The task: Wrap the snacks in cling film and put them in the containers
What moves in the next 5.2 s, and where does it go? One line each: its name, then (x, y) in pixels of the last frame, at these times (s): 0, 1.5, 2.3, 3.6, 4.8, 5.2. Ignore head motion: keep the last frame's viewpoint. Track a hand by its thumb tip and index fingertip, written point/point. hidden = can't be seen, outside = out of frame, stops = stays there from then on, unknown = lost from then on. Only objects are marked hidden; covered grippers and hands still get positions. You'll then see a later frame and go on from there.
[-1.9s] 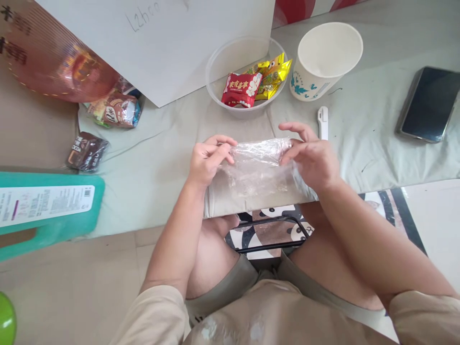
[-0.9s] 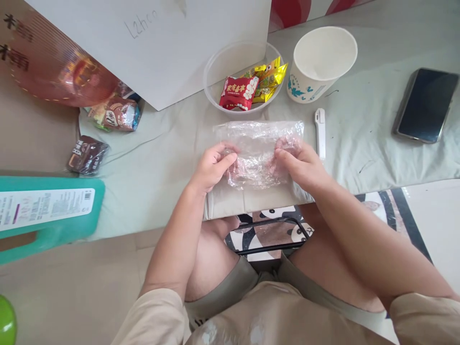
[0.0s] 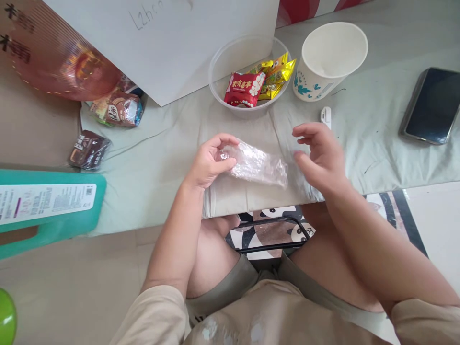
clear cling film sheet: (255, 164) (267, 146) hidden hidden hidden hidden
brown and light blue snack packets: (121, 110) (121, 110) (121, 110) (131, 123) (264, 149) (261, 151)
white utility knife: (326, 119) (326, 119) (326, 119) (326, 119) (325, 135) (330, 137)
left hand: (240, 164)/(237, 145) (272, 157)/(255, 142) (387, 1)/(363, 14) (100, 154)/(114, 167) (262, 136)/(250, 135) (264, 161)/(253, 141)
right hand: (283, 155)/(284, 136) (276, 150)/(281, 126) (444, 60)/(416, 78) (142, 134)/(124, 115) (312, 144)/(324, 145) (316, 132)/(311, 139)

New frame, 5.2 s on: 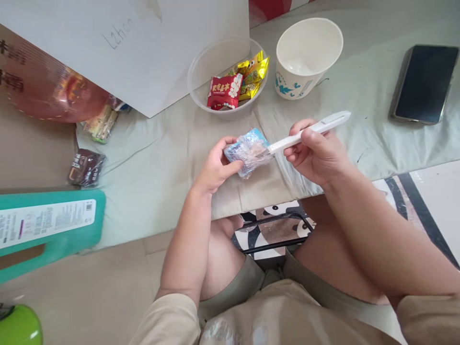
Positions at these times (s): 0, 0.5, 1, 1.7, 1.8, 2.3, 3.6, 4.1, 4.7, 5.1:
brown and light blue snack packets: (248, 152) (255, 153) (239, 150) (238, 147) (241, 150) (248, 160) (234, 159) (227, 175) (227, 175) (223, 169)
clear cling film sheet: hidden hidden hidden hidden hidden (252, 154) (233, 157) (232, 167) (230, 175) (228, 176)
white utility knife: (309, 132) (294, 142) (336, 119) (301, 138) stops
left hand: (250, 162)/(239, 143) (252, 163)/(246, 146) (228, 153)/(228, 143) (245, 156)/(237, 147) (248, 159)/(240, 150) (259, 166)/(248, 149) (205, 159)/(202, 155) (204, 194)/(205, 198) (205, 185)/(199, 148) (200, 192)/(198, 156)
right hand: (292, 129)/(293, 136) (273, 145)/(278, 144) (314, 115)/(314, 123) (300, 138)/(284, 133) (288, 142)/(274, 139) (259, 152)/(257, 154) (262, 156)/(256, 143) (273, 174)/(271, 177) (258, 172)/(252, 151) (231, 179)/(218, 166)

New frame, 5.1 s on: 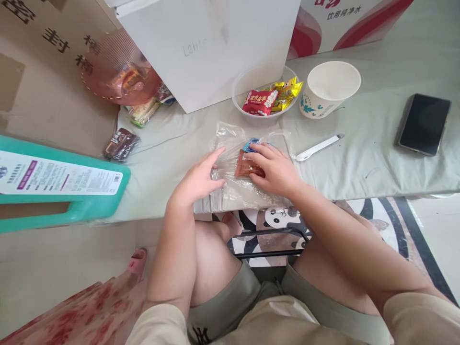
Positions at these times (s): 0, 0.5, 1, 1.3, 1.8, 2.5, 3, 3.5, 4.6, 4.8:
brown and light blue snack packets: (249, 160) (252, 161) (259, 149) (264, 142) (255, 71) (259, 76) stops
clear cling film sheet: (249, 170) (255, 175) (251, 171) (251, 174) (252, 166) (252, 165) (257, 160) (260, 153) (265, 158) (263, 159)
left hand: (221, 180)/(225, 149) (240, 135)/(245, 128) (249, 156)/(249, 140) (253, 154)/(248, 138) (251, 156)/(252, 143) (225, 141)/(224, 134) (243, 203)/(255, 185) (224, 158)/(223, 160) (221, 152)/(219, 158) (219, 152)/(214, 143)
right hand: (252, 172)/(242, 160) (256, 169)/(245, 150) unknown

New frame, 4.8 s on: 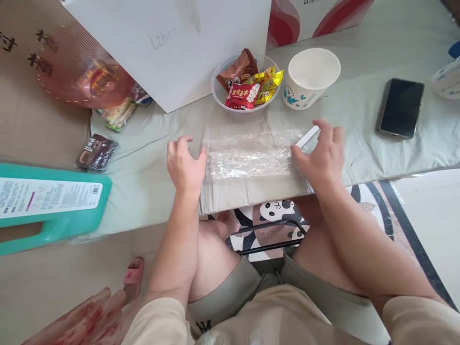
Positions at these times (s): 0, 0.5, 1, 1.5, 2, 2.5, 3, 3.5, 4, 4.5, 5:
clear cling film sheet: (251, 156) (257, 173) (265, 204) (274, 177) (266, 186) (268, 170) (263, 159) (265, 159) (263, 155) (267, 159) (276, 159)
left hand: (205, 153)/(199, 144) (262, 204)/(270, 182) (250, 170)/(257, 163) (250, 159)/(250, 156) (246, 155)/(245, 156) (248, 151)/(241, 134) (250, 153)/(242, 131) (250, 150)/(247, 146) (246, 158)/(245, 145) (254, 154)/(258, 142) (281, 158)/(276, 144)
right hand: (293, 147)/(309, 125) (309, 142)/(312, 132) (287, 183)/(279, 151) (268, 161)/(273, 157) (263, 164)/(269, 156) (280, 147)/(280, 150) (271, 157)/(277, 154) (278, 149)/(278, 146) (276, 163)/(276, 142) (270, 172)/(275, 175) (279, 159)/(282, 153)

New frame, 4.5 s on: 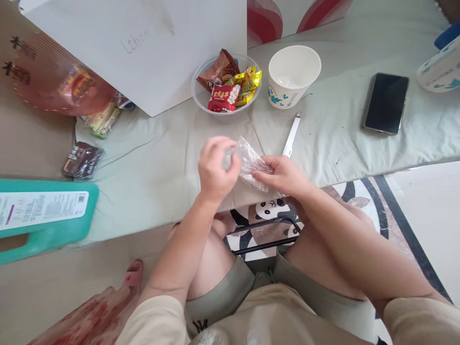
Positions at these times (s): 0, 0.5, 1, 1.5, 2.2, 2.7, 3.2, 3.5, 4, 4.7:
clear cling film sheet: (249, 163) (258, 162) (307, 40) hidden hidden hidden hidden hidden hidden hidden
white utility knife: (292, 136) (292, 136) (292, 136) (292, 136) (292, 136) (292, 136) (292, 136) (292, 136) (292, 136) (260, 143)
dark blue snack packet: hidden hidden hidden hidden (84, 96) (109, 101) (96, 110) (97, 138) (207, 156) (229, 142)
left hand: (236, 158)/(240, 146) (262, 161)/(259, 147) (285, 74)/(293, 57) (301, 57)/(316, 38) (164, 144)/(161, 162) (130, 151)/(129, 164) (124, 151)/(125, 164) (110, 161)/(113, 163) (206, 148)/(200, 139) (233, 152)/(223, 130)
right hand: (253, 175)/(259, 178) (261, 163)/(264, 157) (354, 97)/(337, 112) (359, 88)/(344, 106) (223, 158)/(250, 168) (126, 133)/(129, 123) (108, 121)/(109, 119) (122, 128)/(124, 129) (268, 142)/(268, 137) (263, 148)/(257, 156)

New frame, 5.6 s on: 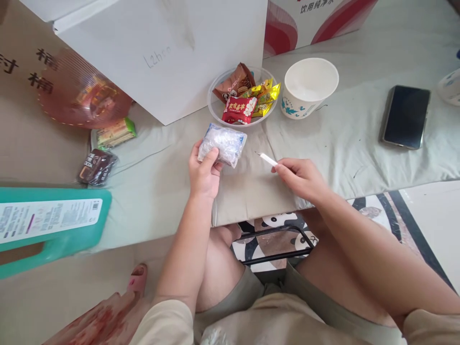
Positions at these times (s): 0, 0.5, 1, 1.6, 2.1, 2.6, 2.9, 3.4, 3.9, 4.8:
white utility knife: (272, 162) (299, 142) (306, 149) stops
dark blue snack packet: (223, 145) (239, 159) (254, 167) (252, 169) (253, 167) (261, 172) (261, 172) (261, 172) (261, 172) (248, 148)
clear cling film sheet: hidden hidden (231, 165) (234, 169) (256, 172) (254, 174) (254, 189) (253, 193) (251, 193) (247, 194)
left hand: (219, 147)/(207, 142) (242, 171)/(234, 153) (227, 158)/(216, 149) (211, 159)/(212, 155) (230, 171)/(230, 161) (230, 178)/(227, 183) (230, 201)/(233, 197) (228, 199)/(230, 185) (228, 179)/(234, 179) (246, 161)/(251, 154)
right hand: (273, 167)/(274, 178) (298, 147)/(298, 136) (265, 170)/(255, 151) (274, 168)/(267, 173) (312, 154)/(297, 148) (285, 174)/(282, 176) (291, 195)/(280, 194) (294, 188)/(276, 172) (291, 175)/(282, 167) (258, 170)/(251, 164)

